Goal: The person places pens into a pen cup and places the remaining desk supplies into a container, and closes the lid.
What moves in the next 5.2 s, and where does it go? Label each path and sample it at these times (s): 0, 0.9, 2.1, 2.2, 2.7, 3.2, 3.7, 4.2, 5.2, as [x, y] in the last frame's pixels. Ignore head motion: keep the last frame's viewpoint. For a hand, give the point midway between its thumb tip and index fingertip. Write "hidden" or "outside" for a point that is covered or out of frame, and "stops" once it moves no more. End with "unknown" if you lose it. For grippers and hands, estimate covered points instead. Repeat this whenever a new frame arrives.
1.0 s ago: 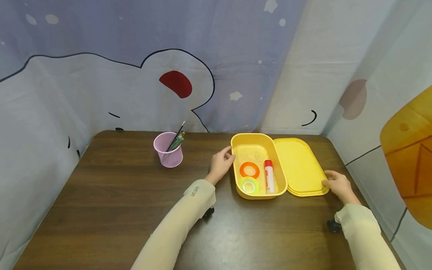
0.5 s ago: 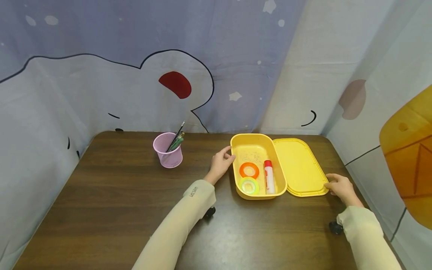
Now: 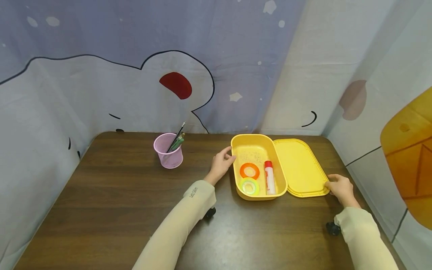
yellow plastic container lid: [300, 167] [302, 163] [304, 153] [304, 151] [302, 148] [295, 149] [284, 149] [270, 148] [265, 159]
right hand: [324, 180] [326, 174] [331, 159] [331, 158] [327, 153] [313, 154] [296, 158] [276, 163] [245, 174]

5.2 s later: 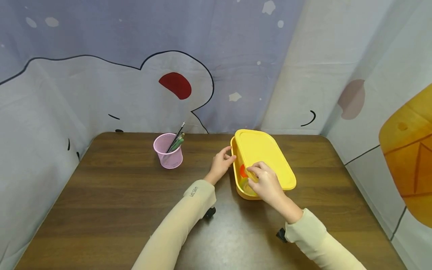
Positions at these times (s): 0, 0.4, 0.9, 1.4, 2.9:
right hand: [245, 174] [240, 176] [237, 179] [242, 175] [273, 159]

